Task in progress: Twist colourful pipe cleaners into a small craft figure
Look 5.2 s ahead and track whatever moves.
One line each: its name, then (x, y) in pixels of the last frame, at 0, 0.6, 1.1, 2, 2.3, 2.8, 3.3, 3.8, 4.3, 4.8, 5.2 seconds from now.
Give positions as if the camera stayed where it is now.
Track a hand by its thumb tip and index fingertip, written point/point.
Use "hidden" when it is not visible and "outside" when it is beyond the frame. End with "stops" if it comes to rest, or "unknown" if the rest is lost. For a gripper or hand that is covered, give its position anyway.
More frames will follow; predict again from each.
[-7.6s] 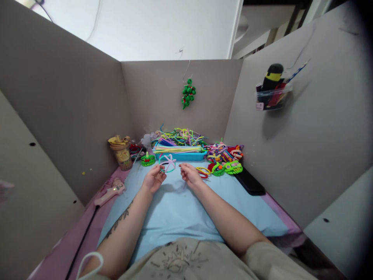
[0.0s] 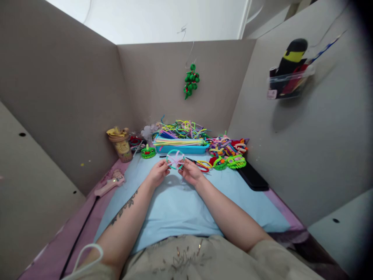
teal and lilac pipe cleaner ring figure: (175, 160) (174, 163) (176, 168) (176, 176) (176, 178) (175, 177) (176, 166) (176, 161) (169, 168) (171, 172) (172, 171)
left hand: (170, 164)/(170, 164) (166, 160)/(170, 162) (170, 163)/(171, 165) (176, 169)/(174, 172) (176, 169)/(174, 172) (174, 167)/(175, 170) (170, 164)/(171, 165) (170, 166)/(173, 163) (167, 169)/(166, 170) (169, 166)/(171, 157) (175, 174)/(175, 161)
right hand: (182, 162)/(182, 162) (183, 163)/(183, 164) (183, 162)/(183, 165) (176, 170)/(178, 173) (176, 170)/(177, 173) (176, 169)/(178, 172) (184, 160)/(181, 163) (183, 161)/(183, 161) (187, 160)/(188, 159) (196, 155)/(195, 156) (197, 156)/(195, 156)

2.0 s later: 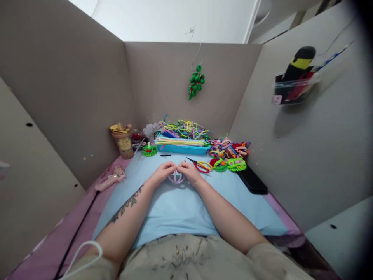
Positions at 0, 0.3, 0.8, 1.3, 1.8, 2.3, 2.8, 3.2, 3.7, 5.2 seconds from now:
teal and lilac pipe cleaner ring figure: (177, 175) (176, 177) (176, 176) (177, 165) (178, 160) (170, 167) (172, 170) (172, 170) (170, 170) (173, 167)
left hand: (177, 168)/(175, 171) (177, 168)/(175, 171) (176, 166)/(176, 169) (172, 163)/(172, 164) (172, 164)/(174, 162) (168, 167)/(166, 168) (170, 164)/(172, 155) (176, 173)/(176, 160) (161, 166)/(162, 167) (169, 162)/(170, 162)
right hand: (177, 169)/(179, 172) (177, 169)/(178, 172) (177, 168)/(179, 171) (185, 159)/(182, 162) (184, 161)/(184, 160) (188, 160)/(189, 159) (197, 156)/(196, 156) (198, 157)/(196, 156) (186, 177)/(184, 177) (178, 167)/(177, 169)

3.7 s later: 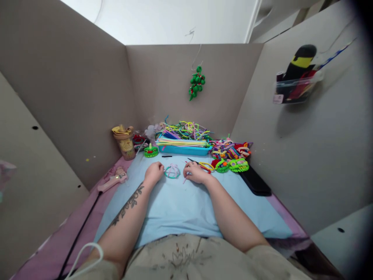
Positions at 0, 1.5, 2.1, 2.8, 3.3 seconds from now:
teal and lilac pipe cleaner ring figure: (171, 171) (174, 168) (172, 164) (162, 160) (162, 161)
left hand: (163, 166)/(163, 167) (170, 163)/(171, 162) (170, 163)/(165, 161) (158, 159)/(155, 161) (158, 158)/(155, 161)
right hand: (187, 178)/(185, 178) (179, 167)/(178, 169) (177, 165)/(175, 165) (168, 140)/(167, 136) (170, 140)/(170, 137)

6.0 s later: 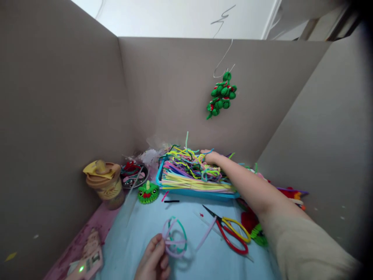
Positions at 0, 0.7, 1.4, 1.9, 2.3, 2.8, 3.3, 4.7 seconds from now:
teal and lilac pipe cleaner ring figure: (175, 236) (178, 240) (177, 241) (176, 240) (179, 243) (178, 240) (174, 236) (151, 170)
bundle of straight pastel pipe cleaners: hidden (210, 138) (190, 170) (186, 165) (189, 181) (194, 188) stops
left hand: (167, 237)/(163, 237) (171, 244)/(167, 240) (169, 245)/(167, 242) (169, 244)/(166, 241) (169, 247)/(168, 242) (166, 243)/(166, 240) (166, 248)/(164, 237) (162, 181)/(161, 178)

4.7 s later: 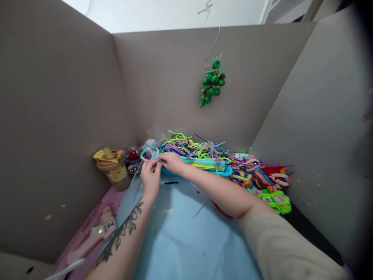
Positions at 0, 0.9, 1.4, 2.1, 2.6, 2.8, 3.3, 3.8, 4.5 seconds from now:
teal and lilac pipe cleaner ring figure: (150, 155) (111, 166) (175, 198) (184, 208) (181, 205) (182, 208) (185, 210) stops
long teal pipe cleaner: (189, 162) (167, 162) outside (217, 201) (233, 198) (230, 204) (243, 207) (231, 204) (232, 201)
left hand: (160, 163)/(160, 161) (123, 187)/(127, 178) (178, 213)/(177, 209) (184, 213)/(181, 207) (179, 211)/(179, 201) (178, 212)/(179, 202) (184, 216)/(179, 203) (185, 217)/(181, 205) (183, 215)/(180, 205)
right hand: (162, 162)/(158, 162) (195, 151)/(191, 148) (186, 212)/(181, 204) (194, 209)/(193, 204) (188, 216)/(194, 208) (189, 219)/(192, 211) (194, 214)/(194, 211) (190, 216)/(189, 211) (194, 211)/(194, 209)

